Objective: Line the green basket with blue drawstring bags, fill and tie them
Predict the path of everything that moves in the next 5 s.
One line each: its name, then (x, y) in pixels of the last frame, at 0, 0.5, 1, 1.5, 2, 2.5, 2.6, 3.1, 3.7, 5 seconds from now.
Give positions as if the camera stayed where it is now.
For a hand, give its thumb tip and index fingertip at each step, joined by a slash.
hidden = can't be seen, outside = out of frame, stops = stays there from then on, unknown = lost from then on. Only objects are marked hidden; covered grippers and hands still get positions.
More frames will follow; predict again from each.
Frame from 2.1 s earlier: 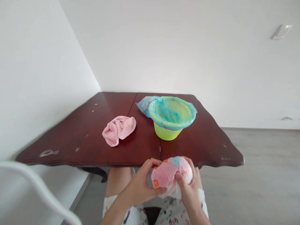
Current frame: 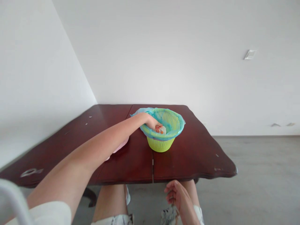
crumpled white, pink and orange plastic bundle: (160, 130) (155, 148) stops
green plastic basket: (162, 131) (162, 131) (162, 131) (153, 147) (151, 168) stops
blue drawstring bag: (164, 124) (164, 124) (157, 127) (151, 140) (150, 153) (154, 152) (154, 151) (151, 160) (148, 162) (155, 148)
left hand: (157, 133)/(162, 128) (138, 124)/(145, 114) (136, 129)/(146, 122) (129, 128)/(136, 129) (130, 141)/(134, 138) (135, 152)/(139, 152) (136, 151)/(139, 152) (135, 152)/(139, 152) (137, 147)/(138, 145) (133, 133)/(132, 133)
right hand: (174, 180)/(168, 187) (200, 149)/(194, 149) (181, 125)/(186, 131) (181, 133)/(186, 140) (185, 139)/(189, 145) (189, 140)/(192, 143) (188, 142)/(191, 143) (182, 148)/(186, 149) (184, 150)/(184, 153) (187, 135)/(192, 137)

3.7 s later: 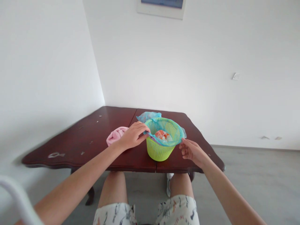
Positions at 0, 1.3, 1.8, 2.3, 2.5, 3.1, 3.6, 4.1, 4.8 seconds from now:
blue drawstring bag: (164, 133) (164, 131) (162, 131) (163, 130) (163, 130) (166, 130) (166, 128) (168, 125) (170, 132)
left hand: (149, 135)/(150, 134) (145, 126)/(143, 127) (142, 126)/(141, 128) (147, 121)/(143, 120) (146, 116)/(143, 114) (148, 110)/(144, 111) (158, 109)/(155, 111) (140, 100)/(137, 103) (144, 113)/(146, 95)
right hand: (182, 138)/(182, 143) (185, 131)/(189, 133) (182, 132)/(188, 135) (182, 126)/(185, 127) (184, 122)/(185, 124) (189, 114)/(185, 118) (190, 112)/(187, 117) (208, 123)/(210, 124) (211, 134)/(206, 137)

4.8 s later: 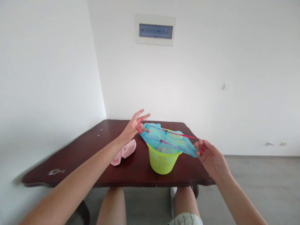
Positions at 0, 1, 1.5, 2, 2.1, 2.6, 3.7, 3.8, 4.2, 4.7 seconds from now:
blue drawstring bag: (168, 142) (170, 152) (172, 154) (163, 148) (164, 149) (166, 160) (166, 157) (165, 157) (166, 153) (164, 150)
left hand: (143, 125)/(145, 109) (136, 136)/(138, 146) (161, 137)/(173, 129) (190, 164)/(185, 166) (187, 155)/(183, 162) (175, 139)/(175, 149) (175, 144)/(179, 146) (176, 147)/(178, 148) (166, 133)/(167, 139) (165, 129)/(168, 137)
right hand: (204, 142)/(200, 145) (213, 159)/(207, 154) (199, 159)/(191, 159) (176, 169)/(171, 165) (180, 163)/(177, 150) (178, 148)/(179, 149) (180, 148)/(182, 145) (177, 149)/(179, 142) (183, 148)/(183, 148) (172, 161)/(171, 161)

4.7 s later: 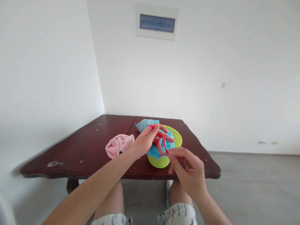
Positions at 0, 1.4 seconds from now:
left hand: (163, 124)/(166, 132) (153, 156)/(165, 148)
right hand: (170, 155)/(168, 155) (182, 132)/(185, 143)

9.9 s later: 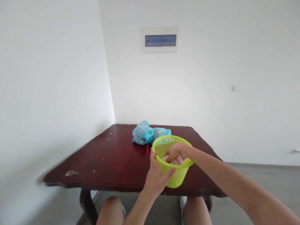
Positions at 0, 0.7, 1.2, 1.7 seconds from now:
pink cloth: hidden (178, 123) (118, 172) (127, 142)

